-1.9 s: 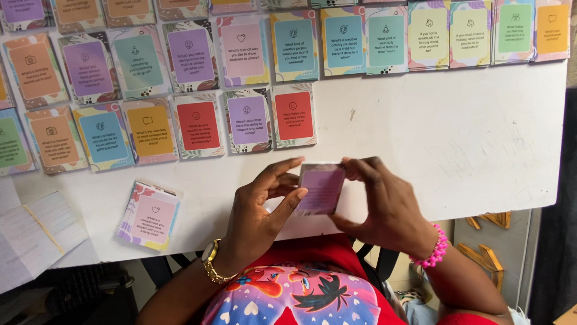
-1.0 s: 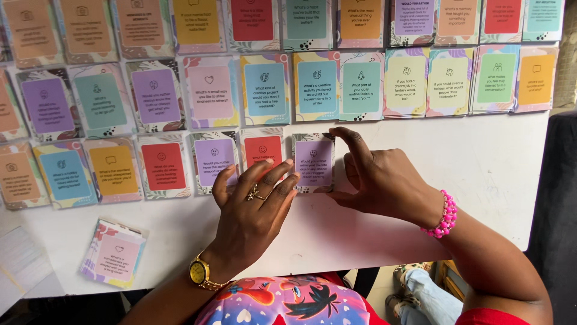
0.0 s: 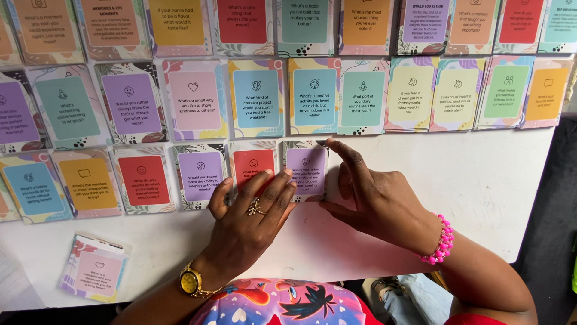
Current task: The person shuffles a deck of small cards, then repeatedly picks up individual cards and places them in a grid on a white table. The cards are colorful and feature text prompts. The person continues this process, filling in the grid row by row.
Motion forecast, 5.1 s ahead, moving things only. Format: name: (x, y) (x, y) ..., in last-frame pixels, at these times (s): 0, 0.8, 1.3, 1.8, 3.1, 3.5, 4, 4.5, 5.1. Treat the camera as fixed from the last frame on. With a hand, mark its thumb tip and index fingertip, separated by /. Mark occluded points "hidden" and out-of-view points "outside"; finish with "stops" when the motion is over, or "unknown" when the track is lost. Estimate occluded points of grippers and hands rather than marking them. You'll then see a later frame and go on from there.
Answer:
stack of purple prompt cards: (306, 170) (304, 170) (307, 171) (292, 196) stops
deck of mixed prompt cards: (95, 267) (95, 267) (95, 267) (95, 267) (109, 271) (123, 283) (186, 223) (223, 199) (233, 192)
left hand: (292, 199)/(292, 184) (292, 198)/(290, 190) (294, 205)/(293, 199) (282, 237)/(280, 239) (134, 270)/(78, 250) (149, 280)/(96, 267) (181, 236)/(185, 186) (184, 211)/(214, 181) (198, 208)/(211, 201)
right hand: (328, 203)/(332, 142) (330, 202)/(333, 145) (328, 215)/(339, 154) (421, 176)/(409, 172) (318, 262)/(330, 246) (307, 270)/(319, 254) (232, 236)/(235, 209) (242, 202)/(253, 174) (262, 191)/(265, 175)

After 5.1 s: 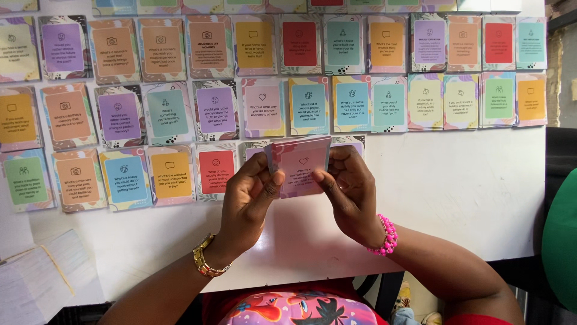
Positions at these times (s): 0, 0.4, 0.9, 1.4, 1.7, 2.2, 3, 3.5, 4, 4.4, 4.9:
deck of mixed prompt cards: (300, 167) (298, 166) (299, 165) (275, 148) (282, 156) (294, 164) (287, 157) (294, 164) (283, 162) (273, 147) (290, 161)
stack of pink heart cards: hidden hidden hidden (357, 115) (334, 144) (340, 152) (335, 150) (340, 151) (325, 157) (353, 119) (336, 149)
left hand: (281, 172)/(287, 171) (279, 173)/(291, 174) (286, 177)/(288, 176) (268, 160)/(268, 170) (270, 167)/(266, 178) (285, 175)/(283, 178) (275, 169)/(269, 179) (288, 177)/(281, 187) (285, 172)/(279, 181) (269, 156)/(265, 165) (284, 171)/(277, 181)
right hand: (319, 171)/(320, 160) (313, 169)/(331, 158) (318, 162)/(326, 160) (363, 117)/(375, 102) (332, 147)/(331, 133) (316, 168)/(328, 164) (334, 149)/(336, 123) (317, 166)/(330, 156) (324, 151)/(331, 155) (358, 118)/(383, 84) (324, 151)/(319, 147)

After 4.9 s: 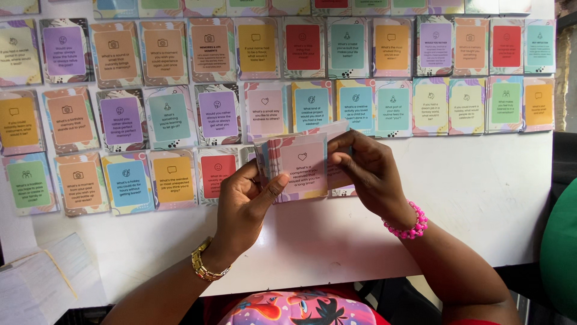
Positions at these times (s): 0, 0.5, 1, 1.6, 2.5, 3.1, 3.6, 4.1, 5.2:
deck of mixed prompt cards: (292, 168) (292, 169) (271, 151) (293, 168) (278, 159) (281, 161) (286, 161) (298, 173) (290, 167)
stack of pink heart cards: (339, 155) (338, 162) (352, 129) (338, 160) (341, 146) (338, 158) (342, 147) (343, 160) (340, 161)
left hand: (286, 178)/(278, 187) (288, 180)/(279, 187) (269, 160)/(263, 171) (292, 176)/(282, 185) (278, 167)/(273, 178) (275, 166)/(268, 179) (284, 165)/(275, 179) (290, 182)/(283, 190) (289, 177)/(281, 180)
right hand: (326, 157)/(322, 153) (321, 163)/(333, 161) (352, 130)/(374, 88) (337, 153)/(319, 149) (349, 140)/(353, 128) (350, 147)/(342, 128) (339, 144)/(335, 135) (310, 173)/(329, 163) (322, 166)/(327, 140)

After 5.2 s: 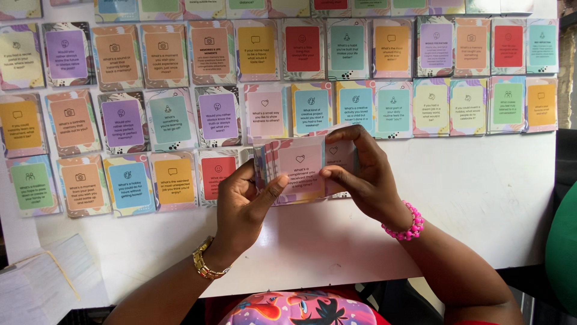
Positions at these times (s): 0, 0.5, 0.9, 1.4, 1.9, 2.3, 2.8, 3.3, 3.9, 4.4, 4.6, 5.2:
deck of mixed prompt cards: (289, 169) (289, 169) (262, 150) (287, 168) (293, 173) (277, 166) (277, 164) (295, 175) (268, 156) (272, 159) (292, 172) (296, 175)
stack of pink heart cards: (340, 162) (337, 166) (348, 127) (339, 165) (341, 170) (328, 161) (336, 162) (339, 169) (335, 149) (335, 156) (338, 170) (340, 172)
left hand: (288, 179)/(280, 182) (283, 179)/(278, 179) (255, 162)/(250, 168) (283, 173)/(275, 181) (288, 181)/(282, 186) (277, 173)/(271, 180) (273, 169)/(266, 177) (284, 183)/(280, 184) (261, 159)/(265, 167) (266, 163)/(266, 175) (280, 176)/(275, 191) (292, 173)/(290, 180)
right hand: (322, 168)/(327, 142) (323, 163)/(330, 163) (357, 134)/(376, 93) (336, 157)/(343, 106) (321, 173)/(330, 156) (335, 156)/(338, 148) (342, 155)/(340, 124) (309, 180)/(324, 160) (337, 151)/(345, 124) (343, 162)/(331, 143) (332, 169)/(325, 155) (314, 177)/(330, 162)

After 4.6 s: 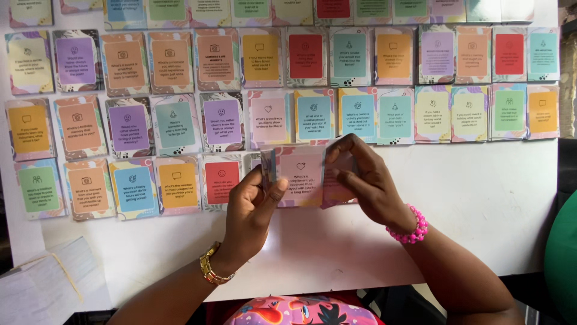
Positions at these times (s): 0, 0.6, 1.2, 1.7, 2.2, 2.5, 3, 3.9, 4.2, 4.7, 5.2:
deck of mixed prompt cards: (294, 177) (298, 180) (279, 176) (281, 167) (278, 217) (201, 264) (182, 259) stops
stack of pink heart cards: (339, 176) (341, 178) (322, 173) (347, 149) (352, 151) (348, 155) (336, 236) (365, 246) (361, 246) (364, 246) (375, 278)
left hand: (282, 182)/(276, 196) (293, 179)/(292, 186) (283, 186)/(280, 189) (273, 178)/(268, 184) (262, 228)/(257, 203) (189, 273)/(191, 244) (234, 276)/(223, 248) (357, 255)/(378, 227) (352, 260)/(379, 237) (344, 259)/(378, 239) (369, 276)/(382, 257)
right hand: (333, 174)/(326, 161) (316, 183)/(331, 167) (328, 168)/(334, 169) (354, 146)/(366, 117) (364, 152)/(383, 103) (355, 157)/(370, 130) (345, 237)/(344, 228) (373, 269)/(386, 243) (337, 310)/(366, 270) (423, 297)/(451, 228) (392, 318)/(389, 232)

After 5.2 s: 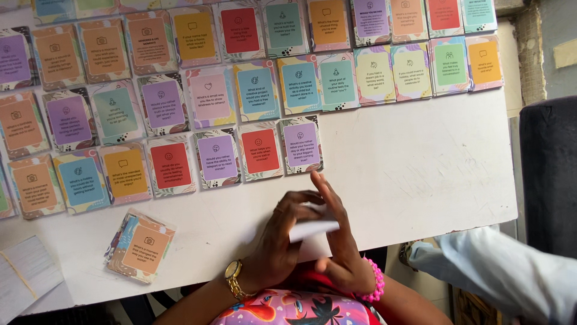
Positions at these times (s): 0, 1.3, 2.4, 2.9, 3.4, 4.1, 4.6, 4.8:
stack of pink heart cards: (313, 233) (318, 203) (341, 147) (340, 144) stops
left hand: (313, 235)/(323, 215) (318, 205)/(324, 198) (338, 175)/(330, 143) (336, 169)/(329, 138) (335, 168)/(327, 138) (334, 168)/(327, 144) stops
right hand: (322, 265)/(323, 187) (331, 221)/(343, 177) (362, 177)/(359, 117) (365, 176)/(361, 120) (366, 172)/(361, 123) (366, 172)/(361, 125) (365, 173)/(361, 126) (365, 173)/(366, 128)

